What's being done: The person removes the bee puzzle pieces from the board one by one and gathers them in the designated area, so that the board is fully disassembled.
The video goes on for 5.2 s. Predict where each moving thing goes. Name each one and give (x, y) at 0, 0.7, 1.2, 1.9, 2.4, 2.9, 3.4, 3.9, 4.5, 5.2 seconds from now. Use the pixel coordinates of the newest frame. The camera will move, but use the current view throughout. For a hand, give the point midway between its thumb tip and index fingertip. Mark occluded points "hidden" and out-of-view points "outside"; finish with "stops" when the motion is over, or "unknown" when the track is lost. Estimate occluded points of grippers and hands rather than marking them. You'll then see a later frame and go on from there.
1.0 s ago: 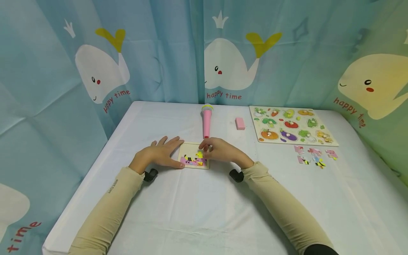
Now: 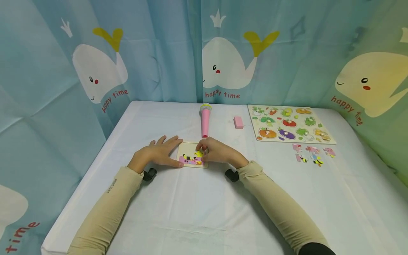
yellow puzzle piece: (198, 154) (198, 153) (198, 153) (199, 150) (208, 147) (222, 143) (235, 139) (250, 137) (270, 140) (294, 139)
right hand: (207, 156) (207, 155) (206, 154) (210, 150) (221, 145) (235, 141) (248, 138) (264, 136) (284, 139) (308, 137)

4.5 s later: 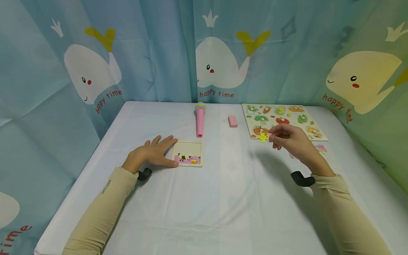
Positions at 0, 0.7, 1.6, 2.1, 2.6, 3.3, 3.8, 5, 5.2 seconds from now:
yellow puzzle piece: (263, 137) (287, 136) (307, 139) (315, 147) (322, 154) stops
right hand: (277, 136) (300, 134) (319, 137) unknown

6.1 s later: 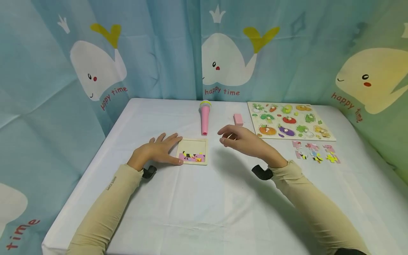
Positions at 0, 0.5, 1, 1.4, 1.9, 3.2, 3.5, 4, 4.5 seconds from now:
right hand: (227, 138) (210, 144) (198, 148) (195, 151) (194, 154) (194, 154) (193, 153) (191, 152) (193, 147)

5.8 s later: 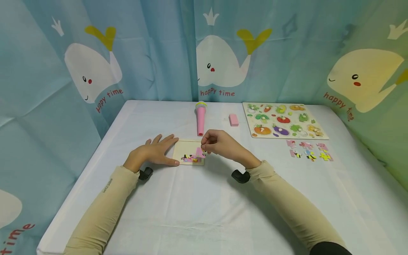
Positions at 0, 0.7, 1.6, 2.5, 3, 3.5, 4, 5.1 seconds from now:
pink corner puzzle piece: (201, 153) (219, 154) (247, 154) (272, 155) (284, 157) (297, 164) (302, 166) (302, 164)
right hand: (210, 147) (228, 148) (257, 148) (281, 148) (291, 150) (304, 158) (310, 160) (303, 150)

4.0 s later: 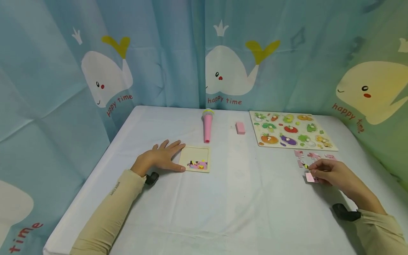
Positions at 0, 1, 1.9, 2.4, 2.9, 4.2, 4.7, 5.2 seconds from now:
right hand: (318, 171) (311, 161) (270, 151) (251, 149) (232, 152) (205, 161) stops

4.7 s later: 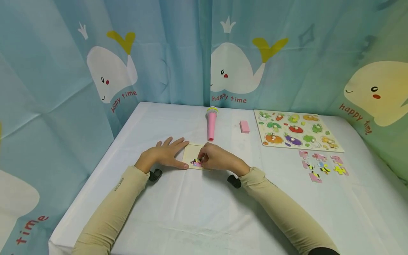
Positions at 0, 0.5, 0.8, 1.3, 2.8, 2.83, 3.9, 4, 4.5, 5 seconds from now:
pink and black puzzle piece: (196, 163) (197, 163) (196, 162) (197, 161) (231, 159) (233, 159) (280, 158) (286, 157) (309, 156) (320, 161)
right hand: (209, 163) (209, 162) (208, 162) (209, 159) (243, 157) (244, 157) (292, 155) (298, 154) (322, 154) (332, 159)

